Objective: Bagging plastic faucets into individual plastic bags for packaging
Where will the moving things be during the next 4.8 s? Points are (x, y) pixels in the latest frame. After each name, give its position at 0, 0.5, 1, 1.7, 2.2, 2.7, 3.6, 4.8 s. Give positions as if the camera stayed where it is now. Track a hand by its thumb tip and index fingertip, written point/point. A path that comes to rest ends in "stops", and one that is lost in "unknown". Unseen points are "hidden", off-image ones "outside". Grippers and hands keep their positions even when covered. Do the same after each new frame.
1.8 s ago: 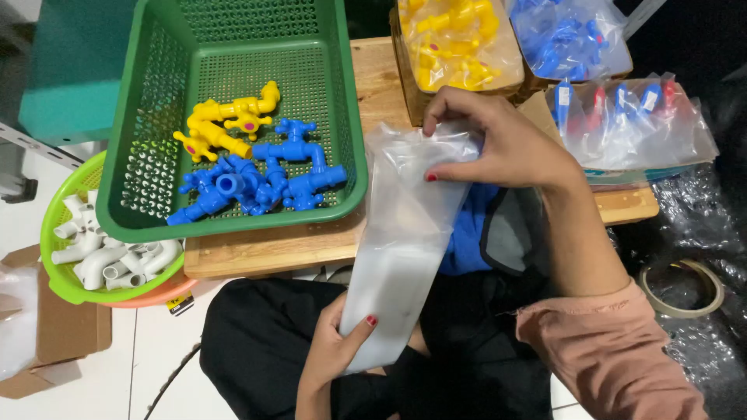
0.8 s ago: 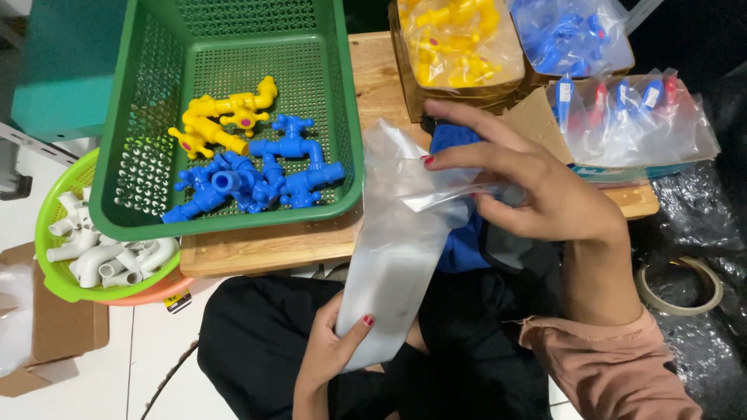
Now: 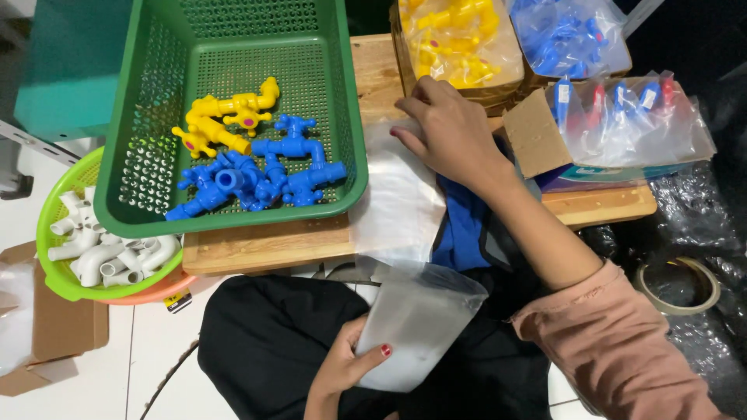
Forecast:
pack of clear plastic bags: (414, 327) (394, 303) (401, 302) (404, 300) (406, 301) (409, 300) (415, 322) (483, 237)
loose clear plastic bags: (397, 198) (391, 182) (391, 182) (391, 182) (391, 182) (391, 182) (407, 197) (390, 192)
left hand: (389, 346)/(394, 328) (379, 321)/(382, 308) (385, 322)/(386, 312) (385, 327)/(387, 317) (389, 327)/(389, 316) (389, 327)/(390, 315) (388, 340)/(390, 326) (465, 321)/(426, 258)
right hand: (395, 132)/(404, 105) (418, 241)/(404, 247) (418, 268)/(411, 258) (411, 267)/(428, 262) (420, 251)/(425, 251) (425, 251)/(435, 248) (411, 123)/(417, 122) (474, 299)/(480, 273)

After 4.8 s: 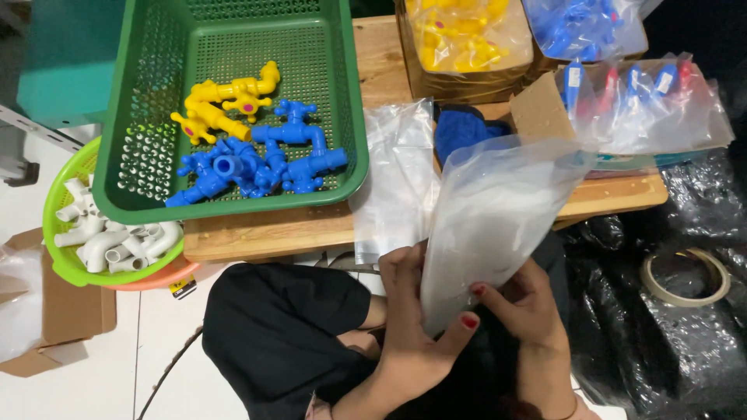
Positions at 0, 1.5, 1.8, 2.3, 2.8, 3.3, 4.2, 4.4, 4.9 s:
pack of clear plastic bags: (490, 228) (531, 261) (529, 257) (532, 256) (532, 243) (424, 171) (380, 82) stops
loose clear plastic bags: (394, 181) (403, 173) (407, 171) (411, 178) (415, 229) (378, 350) (238, 247) (255, 94) outside
left hand: (470, 313)/(431, 248) (381, 247)/(407, 210) (403, 250)/(403, 194) (373, 237)/(405, 203) (373, 258)/(409, 232) (329, 355)/(345, 320) (231, 288)/(240, 254) (226, 141)/(231, 101) outside
right hand: (479, 290)/(486, 264) (536, 306)/(542, 273) (536, 300)/(544, 263) (536, 298)/(543, 260) (544, 278)/(552, 236) (425, 169)/(419, 125) (383, 158)/(366, 123) (378, 161)/(367, 121) (380, 164)/(368, 124)

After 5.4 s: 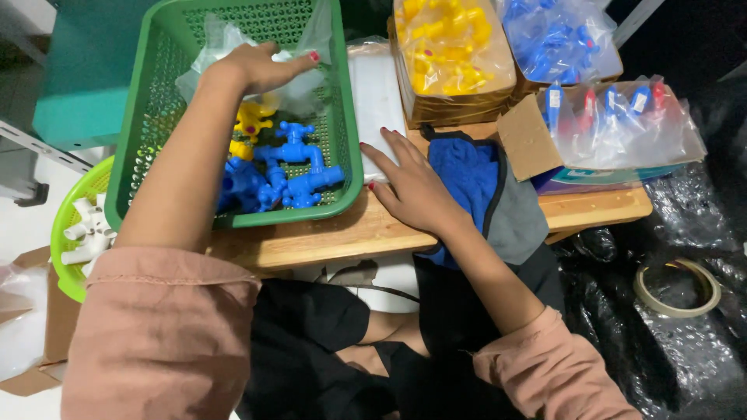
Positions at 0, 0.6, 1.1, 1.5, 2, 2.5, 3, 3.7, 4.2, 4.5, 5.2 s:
yellow plastic faucet: (252, 112) (259, 112) (250, 118) (248, 101) (220, 111) (348, 335) (436, 202) (417, 177) (422, 177) (427, 175) (416, 188)
blue and gray cloth: (486, 192) (486, 192) (486, 192) (486, 192) (486, 192) (476, 199) (483, 203) (442, 196) (443, 195) (447, 194) (443, 200)
left hand: (318, 55)/(273, 44) (276, 127)/(281, 116) (263, 126)/(258, 106) (242, 114)/(226, 89) (214, 127)/(223, 90) (312, 303)/(322, 256) (417, 201)/(420, 177) (400, 189)/(396, 189) (411, 191)/(404, 189) (416, 196)/(409, 194) (413, 204)/(397, 209)
right hand: (375, 183)/(362, 147) (375, 183)/(362, 146) (372, 181)/(363, 146) (372, 182)/(364, 145) (373, 181)/(363, 144) (470, 186)/(471, 173) (510, 247)/(547, 210) (441, 214)/(438, 193) (436, 214)/(442, 174) (447, 197)/(447, 172) (470, 198)/(446, 202)

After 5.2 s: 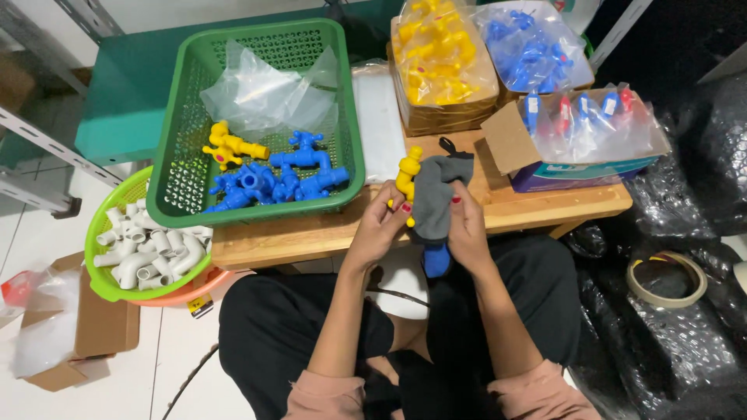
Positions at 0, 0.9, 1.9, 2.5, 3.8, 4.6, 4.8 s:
yellow plastic faucet: (406, 181) (390, 166) (412, 162) (393, 180) (400, 184) (417, 188) (422, 191)
blue and gray cloth: (438, 202) (426, 195) (449, 193) (441, 191) (447, 207) (459, 205) (460, 209)
left hand: (408, 202)/(393, 207) (409, 189)/(388, 163) (412, 190)/(397, 156) (420, 205)/(399, 207) (413, 199)/(405, 174) (417, 202)/(414, 178) (428, 208)/(423, 182)
right hand: (458, 195)/(438, 200) (428, 194)/(431, 161) (462, 176)/(453, 157) (450, 185)/(461, 156) (442, 190)/(460, 153) (504, 185)/(463, 185) (473, 192)/(477, 204)

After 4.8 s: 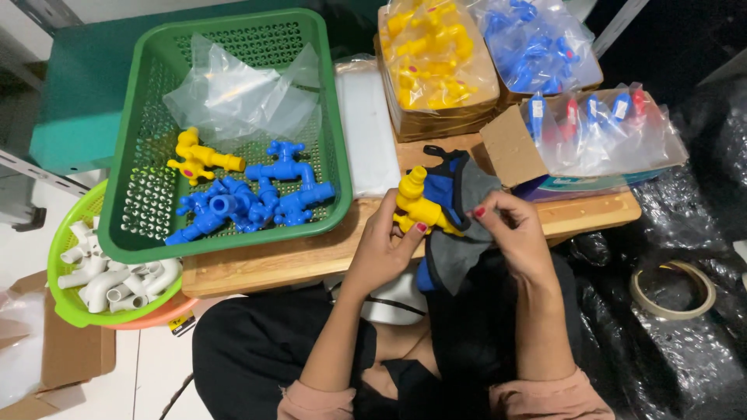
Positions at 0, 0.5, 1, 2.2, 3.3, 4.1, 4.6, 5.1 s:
yellow plastic faucet: (418, 207) (419, 216) (436, 326) (426, 205) (416, 212) (439, 212) (413, 187) (412, 196)
blue and gray cloth: (458, 218) (459, 230) (503, 326) (448, 251) (475, 263) (492, 224) (454, 217) (446, 226)
left hand: (425, 226)/(419, 196) (421, 232)/(420, 205) (450, 348)/(440, 293) (448, 204)/(429, 201) (416, 205)/(421, 201) (434, 220)/(440, 204) (409, 200)/(417, 186) (423, 213)/(417, 186)
right hand: (474, 206)/(478, 218) (462, 250)/(458, 220) (536, 371)/(545, 301) (479, 182)/(469, 198) (501, 246)/(517, 214) (533, 232)/(538, 215) (441, 233)/(448, 202) (473, 184)/(467, 172)

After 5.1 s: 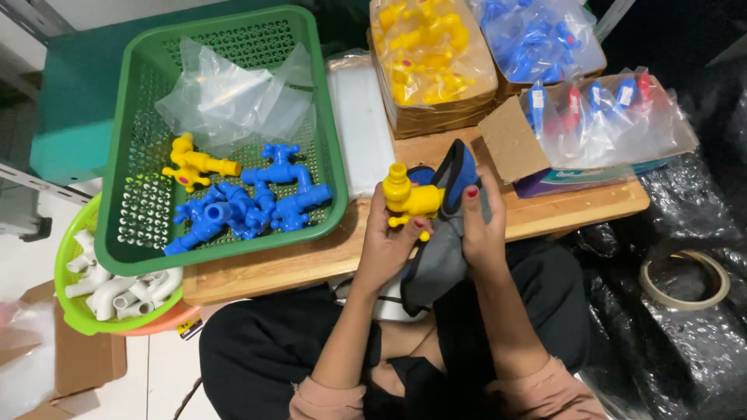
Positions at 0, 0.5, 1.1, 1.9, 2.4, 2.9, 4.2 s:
yellow plastic faucet: (411, 198) (397, 192) (409, 197) (407, 208) (411, 210) (429, 215) (419, 215)
blue and gray cloth: (447, 228) (441, 209) (454, 227) (450, 229) (452, 227) (460, 210) (455, 231)
left hand: (423, 216)/(416, 188) (392, 182)/(409, 197) (421, 203)/(421, 202) (424, 218)/(417, 215) (424, 223)/(421, 204) (433, 220)/(427, 225) (434, 232)/(428, 221)
right hand: (473, 184)/(467, 172) (429, 216)/(439, 211) (471, 191)/(465, 180) (466, 176)/(450, 194) (474, 167)/(466, 188) (501, 183)/(476, 184) (458, 205)/(457, 208)

